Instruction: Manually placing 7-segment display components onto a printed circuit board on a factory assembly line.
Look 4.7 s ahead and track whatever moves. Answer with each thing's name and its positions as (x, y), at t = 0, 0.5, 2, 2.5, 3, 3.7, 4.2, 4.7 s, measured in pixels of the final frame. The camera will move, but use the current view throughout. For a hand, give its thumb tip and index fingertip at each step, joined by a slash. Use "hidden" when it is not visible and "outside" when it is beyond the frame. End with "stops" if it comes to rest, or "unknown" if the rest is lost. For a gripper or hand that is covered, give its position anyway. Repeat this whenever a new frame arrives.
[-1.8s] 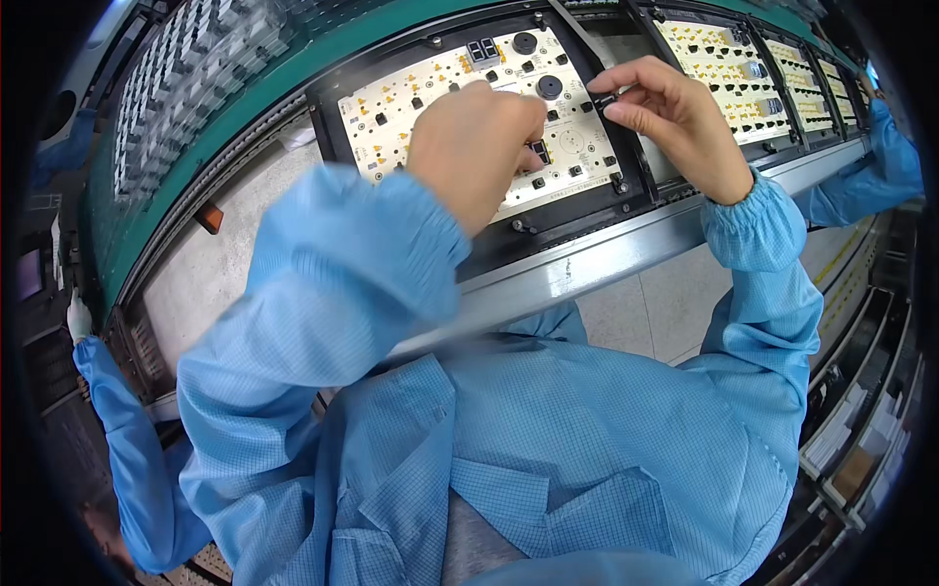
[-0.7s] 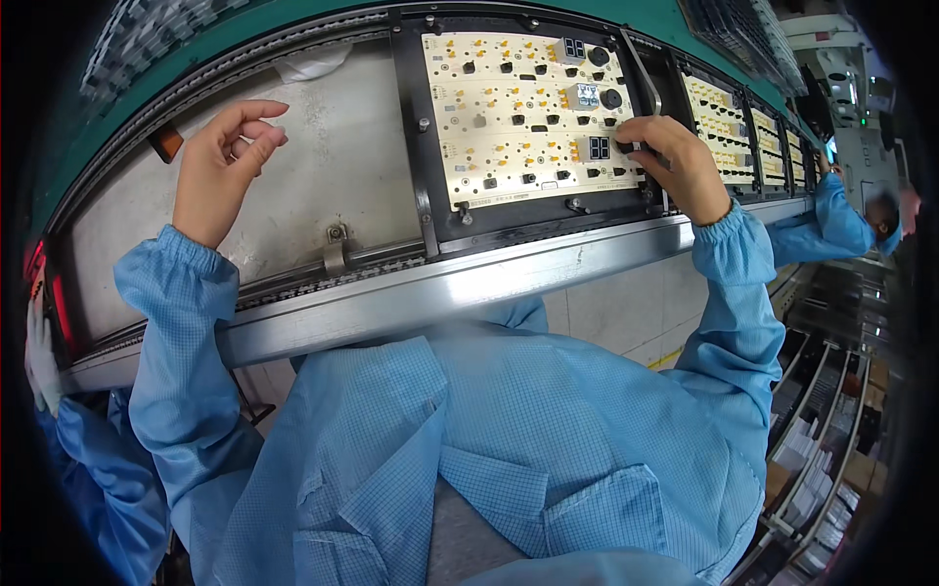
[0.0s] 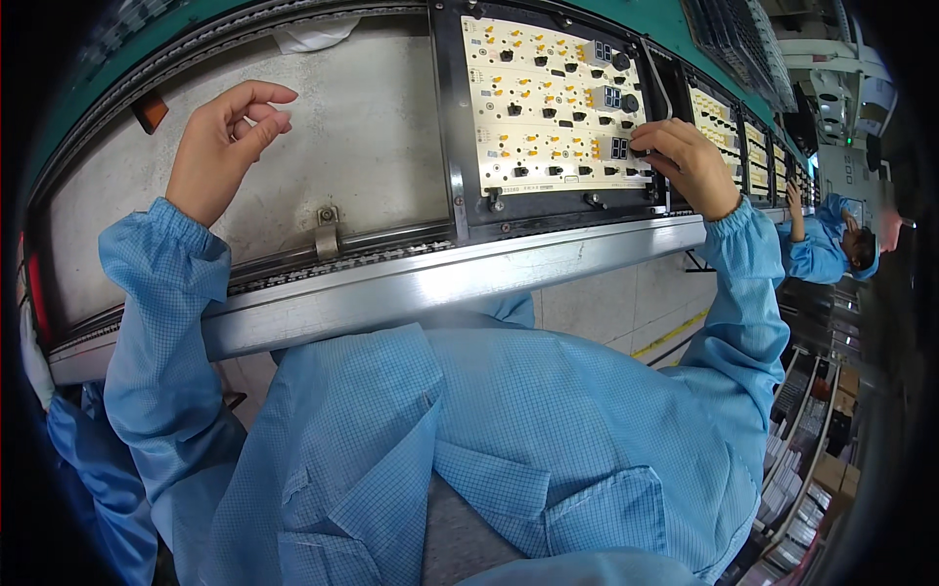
cream circuit board in black carrier: hidden hidden hidden hidden hidden (71, 235) (223, 159) (223, 159)
round black buzzer: hidden hidden hidden outside outside outside (422, 85) (343, 77)
left hand: (282, 119)/(289, 101) (288, 114)/(298, 93) (80, 251)/(60, 256) (72, 268)/(54, 280) (67, 277)/(52, 287) (156, 224)/(145, 237) unknown
right hand: (653, 160)/(641, 143) (652, 134)/(640, 114) outside outside outside outside (426, 104)/(414, 77) (354, 93)/(340, 66)

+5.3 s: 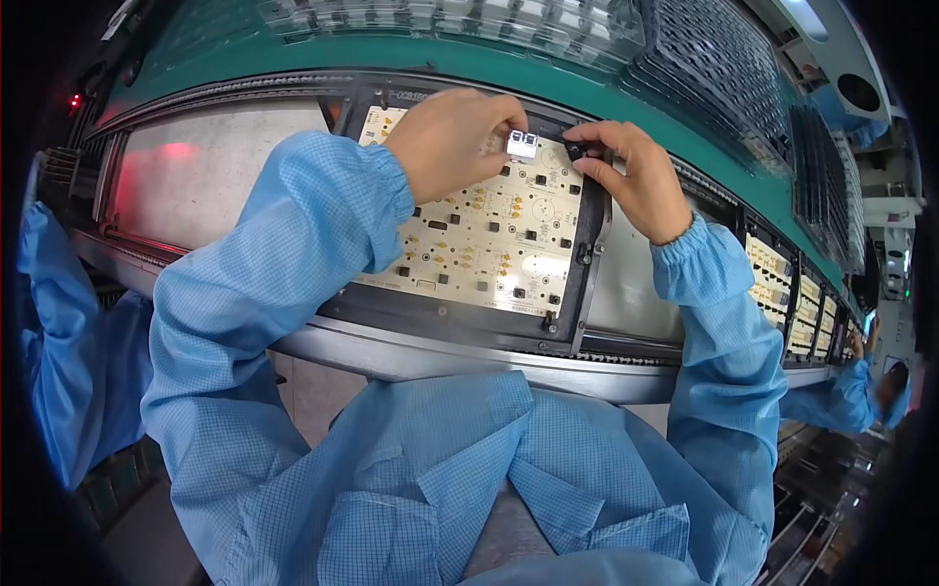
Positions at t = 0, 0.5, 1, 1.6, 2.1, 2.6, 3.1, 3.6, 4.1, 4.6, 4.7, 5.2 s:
seven-segment display: (521, 145) (530, 143) (537, 149) (582, 157) stops
seven-segment display: hidden hidden hidden hidden hidden hidden (571, 214) (545, 197) (542, 194) (576, 205) stops
round black buzzer: (575, 151) (585, 154) (588, 153) (595, 161) (596, 164) (605, 175) (612, 166) stops
left hand: (502, 155)/(509, 129) (507, 144)/(521, 119) (526, 151)/(524, 133) outside outside outside (565, 225)/(580, 210) (525, 208)/(547, 187) (543, 197)/(539, 184) outside (257, 1)/outside outside
right hand: (583, 166)/(573, 135) (589, 172)/(584, 141) (595, 174)/(589, 143) (608, 180)/(600, 149) (617, 182)/(608, 156) (627, 189)/(618, 162) (759, 129)/(771, 121) (760, 105)/(761, 91) (732, 112)/(735, 86) (632, 228)/(627, 201) (630, 226)/(625, 195) (634, 236)/(626, 208)

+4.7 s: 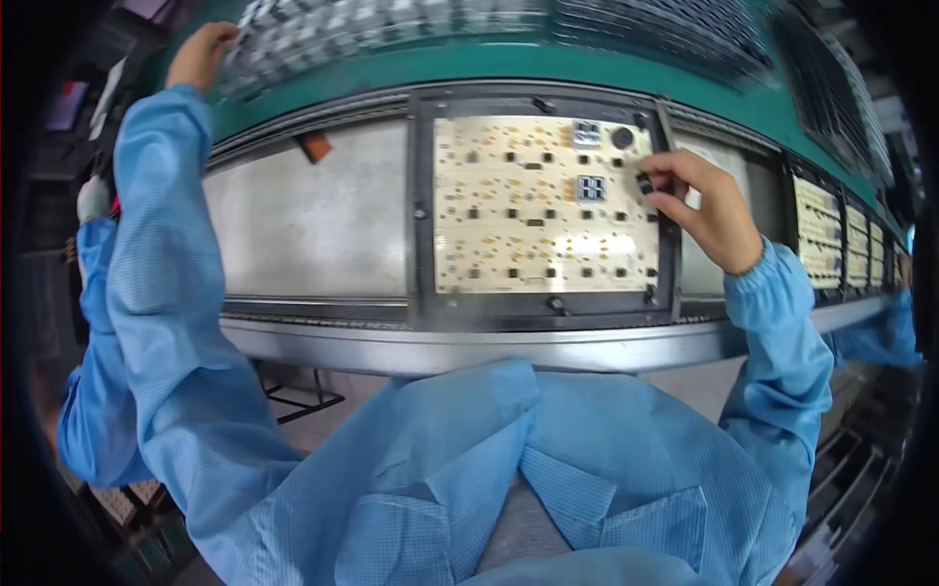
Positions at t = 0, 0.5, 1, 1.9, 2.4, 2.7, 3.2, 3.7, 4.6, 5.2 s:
seven-segment display: hidden hidden (592, 177) (599, 235) (580, 230) (613, 248) (663, 278) stops
seven-segment display: hidden hidden hidden hidden hidden hidden hidden hidden (204, 114) (262, 172)
round black buzzer: (644, 183) (651, 195) (669, 175) (695, 221) stops
round black buzzer: hidden hidden hidden hidden hidden hidden hidden (794, 213) (732, 308) (687, 308)
left hand: (228, 40)/(234, 28) (216, 37)/(224, 21) (563, 192)/(575, 150) (576, 250)/(590, 211) (563, 239)/(557, 211) (552, 225)/(559, 212) (440, 31)/(432, 12) (183, 37)/(181, 33) (168, 121)/(211, 98) (229, 177)/(265, 157)
right hand: (657, 202)/(647, 169) (663, 212)/(650, 183) (687, 186)/(674, 164) (742, 86)/(732, 56) (735, 37)/(732, 27) (718, 1)/outside (778, 54)/(783, 43) (797, 238)/(798, 198) (733, 326)/(737, 290) (689, 317)/(692, 291)

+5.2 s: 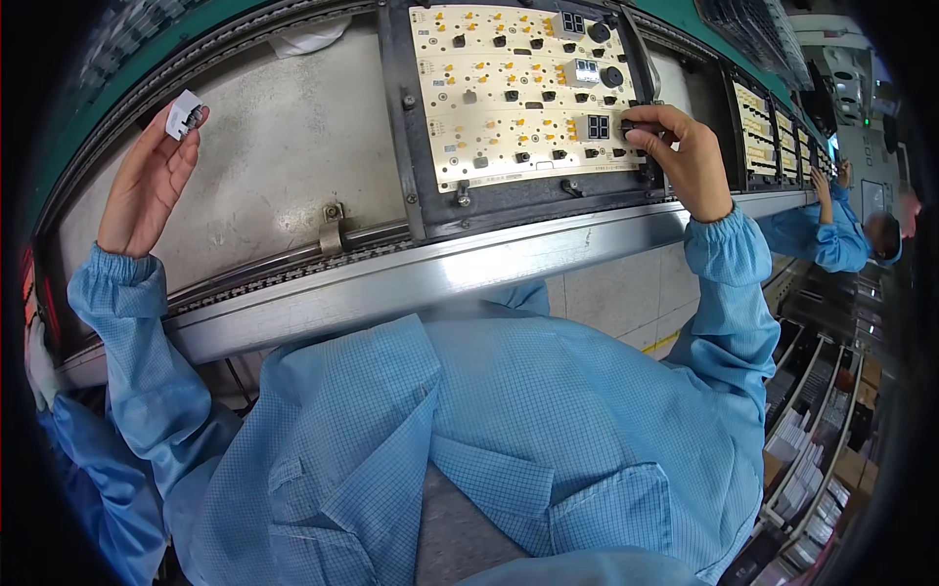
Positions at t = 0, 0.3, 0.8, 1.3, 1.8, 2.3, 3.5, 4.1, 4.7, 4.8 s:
cream circuit board in black carrier: (525, 94) (525, 94) (525, 94) (526, 83) (608, 59) (658, 86) stops
seven-segment display: (185, 114) (177, 130) (147, 161) (97, 210) (55, 277) (77, 257) (64, 279) (65, 256) (65, 263) (66, 277)
round black buzzer: (628, 129) (612, 131) (567, 136) hidden hidden hidden hidden hidden hidden hidden
left hand: (152, 128)/(184, 101) (145, 145)/(175, 118) (119, 172)/(141, 133) (91, 229)/(100, 190) (63, 283)/(53, 274) (87, 257)/(74, 253) (67, 275)/(57, 278) (70, 255)/(61, 252) (71, 264)/(60, 257) (71, 269)/(60, 262)
right hand: (633, 135)/(628, 115) (614, 136)/(613, 119) (577, 126)/(585, 114) (282, 280)/(298, 227) (377, 97)/(408, 87) outside outside outside outside outside

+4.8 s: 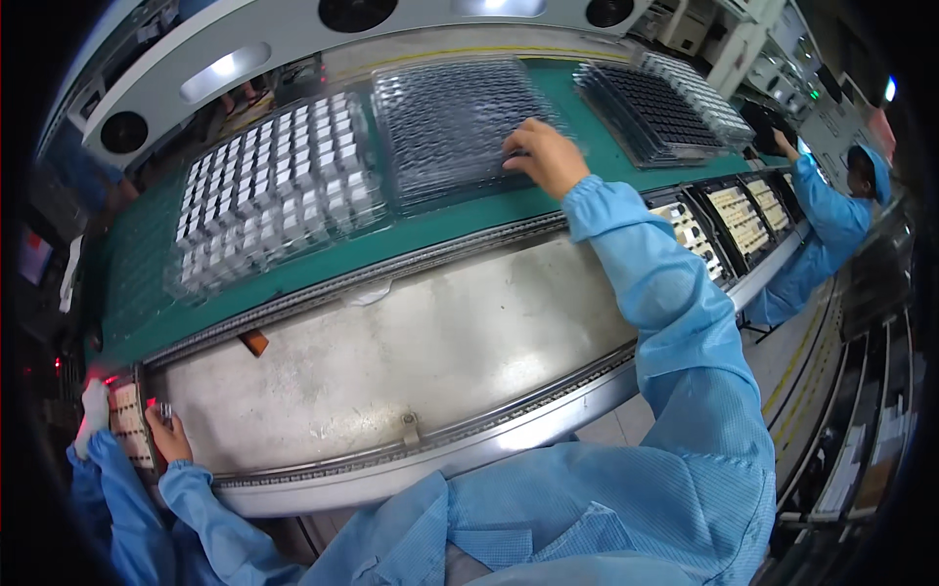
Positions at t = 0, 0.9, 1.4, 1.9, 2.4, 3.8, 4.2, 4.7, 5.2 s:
cream circuit board in black carrier: (129, 425) (129, 425) (129, 425) (129, 425) (129, 425) (129, 425) (129, 425) (129, 425) (300, 383)
clear plastic tray: (467, 120) (649, 100) (613, 104) (656, 99) (653, 109) (620, 120) stops
seven-segment display: (164, 412) (173, 400) (172, 404) (173, 409) (174, 406) (227, 426) (206, 358) (224, 355) (261, 345)
round black buzzer: hidden hidden hidden hidden hidden (549, 255) (527, 291) (399, 391) (434, 370)
left hand: (172, 408)/(159, 396) (179, 406)/(167, 396) (174, 407)/(162, 395) (176, 411)/(162, 399) (176, 413)/(163, 398) (277, 418)/(258, 393) (233, 352)/(226, 332) (249, 341)/(241, 324) (288, 333)/(286, 313)
right hand: (518, 164)/(518, 150) (681, 138)/(682, 129) (662, 144)/(661, 132) (708, 140)/(710, 133) (711, 152)/(710, 140) (526, 279)/(515, 270) (500, 313)/(488, 299) (359, 417)/(340, 396) (384, 456)/(363, 430)

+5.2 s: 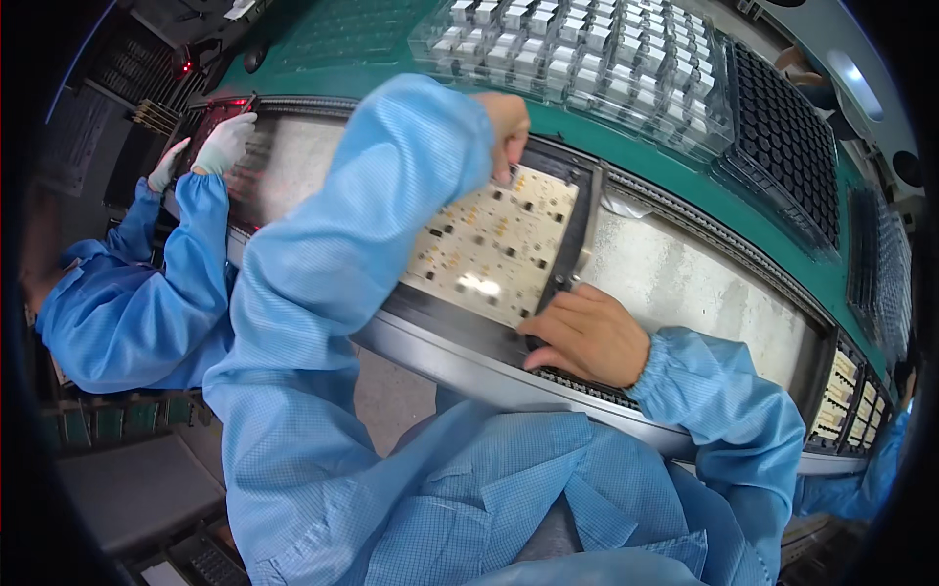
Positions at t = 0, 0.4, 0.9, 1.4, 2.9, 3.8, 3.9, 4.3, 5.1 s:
cream circuit board in black carrier: (487, 239) (575, 324) stops
seven-segment display: (506, 176) (588, 216) stops
seven-segment display: hidden hidden hidden hidden (660, 299) (606, 327) stops
seven-segment display: hidden hidden hidden hidden hidden hidden hidden (616, 342) (624, 315)
round black buzzer: (600, 311) (636, 315) (652, 241) (665, 241) (665, 265) stops
round black buzzer: hidden hidden hidden hidden hidden (683, 300) (654, 325) (681, 290) (683, 267)
left hand: (497, 180)/(505, 159) (586, 102)/(586, 91) outside outside (659, 306)/(660, 283) (421, 1)/outside (426, 17)/(437, 0) (592, 346)/(622, 321) (616, 324)/(627, 301)
right hand: (531, 369)/(530, 330) (639, 332)/(634, 304) (663, 256)/(659, 225) (676, 256)/(673, 227) (796, 221)/(792, 206) (687, 318)/(686, 290) (657, 342)/(659, 315) (693, 308)/(691, 275) (686, 278)/(692, 254)

